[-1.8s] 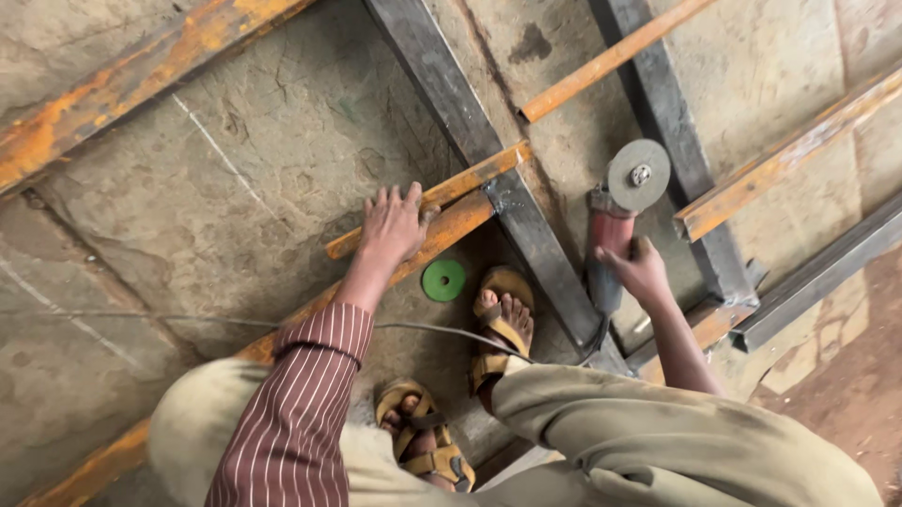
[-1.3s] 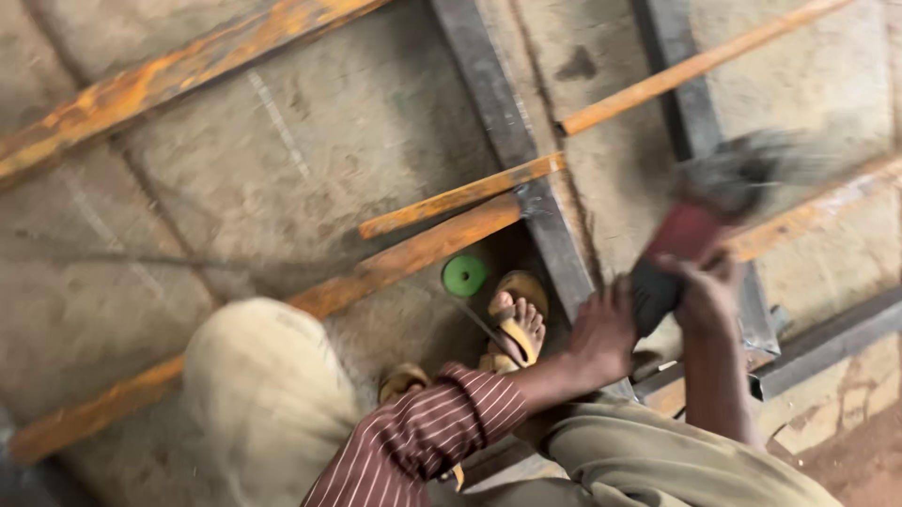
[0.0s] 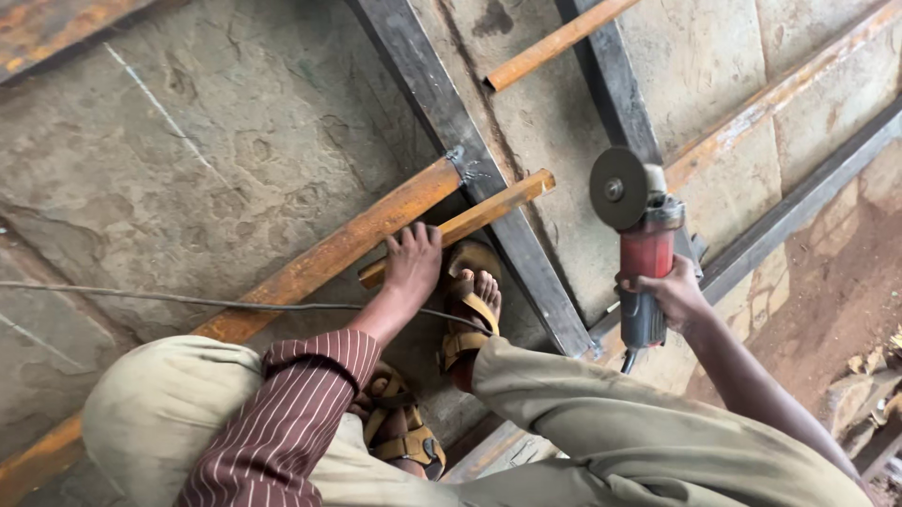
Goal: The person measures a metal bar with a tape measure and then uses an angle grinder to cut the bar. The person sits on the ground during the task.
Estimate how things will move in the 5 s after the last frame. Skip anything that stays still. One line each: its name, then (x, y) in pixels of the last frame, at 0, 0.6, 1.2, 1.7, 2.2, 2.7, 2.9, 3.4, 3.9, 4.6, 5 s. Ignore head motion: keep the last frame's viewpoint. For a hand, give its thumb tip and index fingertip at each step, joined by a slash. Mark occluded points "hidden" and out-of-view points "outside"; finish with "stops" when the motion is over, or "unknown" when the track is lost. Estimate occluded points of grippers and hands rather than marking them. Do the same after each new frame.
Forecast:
short rusty metal bar: (457, 227) (461, 250) (461, 254) (467, 255) (470, 254) stops
red angle grinder: (643, 246) (644, 276) (630, 262) (637, 266) (642, 260) (639, 252) (637, 252) (648, 257) (646, 259) (648, 247) (647, 246)
left hand: (438, 245)/(427, 231) (434, 268)/(432, 257) (433, 283)/(435, 258) (437, 281)/(439, 257) (442, 283)/(447, 253) (447, 288)/(452, 254) (442, 297)/(451, 253) (443, 294)/(454, 253) (439, 301)/(457, 249) (456, 301)/(462, 252) (442, 298)/(464, 248)
right hand: (627, 282)/(631, 263) (643, 289)/(646, 283) (634, 265)/(633, 271) (641, 269)/(643, 273) (649, 265)/(651, 273) (645, 258)/(650, 268) (644, 259)/(644, 266) (655, 263)/(656, 275) (655, 266)/(657, 276) (656, 260)/(665, 274) (652, 264)/(658, 275)

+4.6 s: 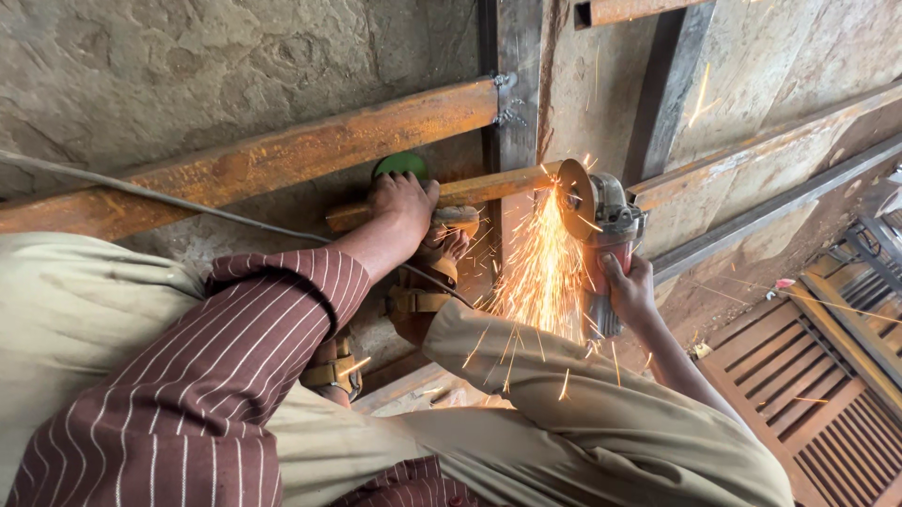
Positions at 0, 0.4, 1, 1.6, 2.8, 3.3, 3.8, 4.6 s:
left hand: (408, 231)/(430, 180) (394, 223)/(433, 177) (397, 228)/(432, 176) (397, 218)/(432, 168) (413, 202)/(420, 176) (405, 209)/(423, 174) (414, 205)/(417, 182) (412, 202)/(425, 174)
right hand: (605, 257)/(604, 269) (601, 260)/(599, 268) (602, 253)/(601, 265) (597, 258)/(593, 269) (596, 268)/(590, 276) (596, 263)/(592, 272) (596, 257)/(593, 264) (589, 258)/(586, 261)

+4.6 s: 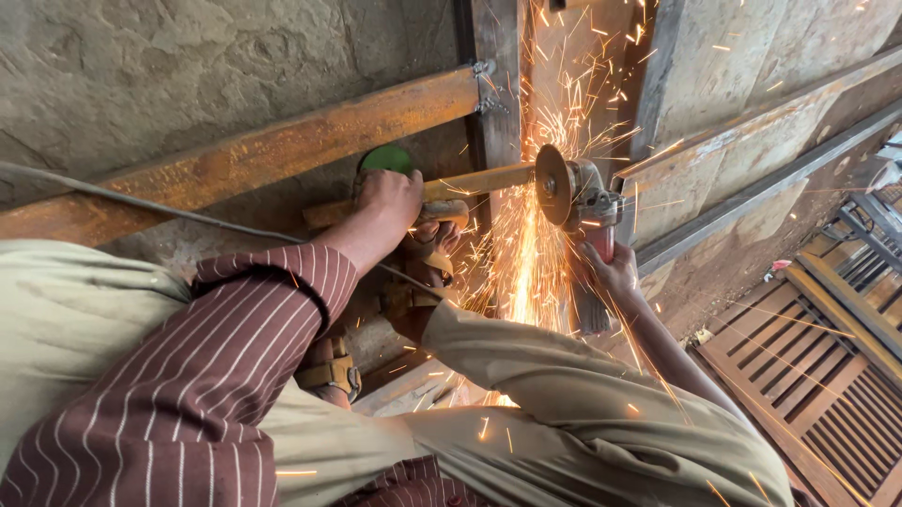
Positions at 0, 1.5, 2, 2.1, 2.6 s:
red angle grinder: (589, 225) (581, 240) (581, 234) (580, 237) (576, 256)
left hand: (402, 200)/(414, 170) (400, 220)/(409, 186) (397, 232)/(419, 179) (397, 233)/(417, 182) (399, 224)/(421, 181)
right hand: (581, 246)/(579, 249) (581, 246)/(580, 256) (579, 245)/(579, 254) (577, 252)/(576, 260) (571, 271)/(570, 275)

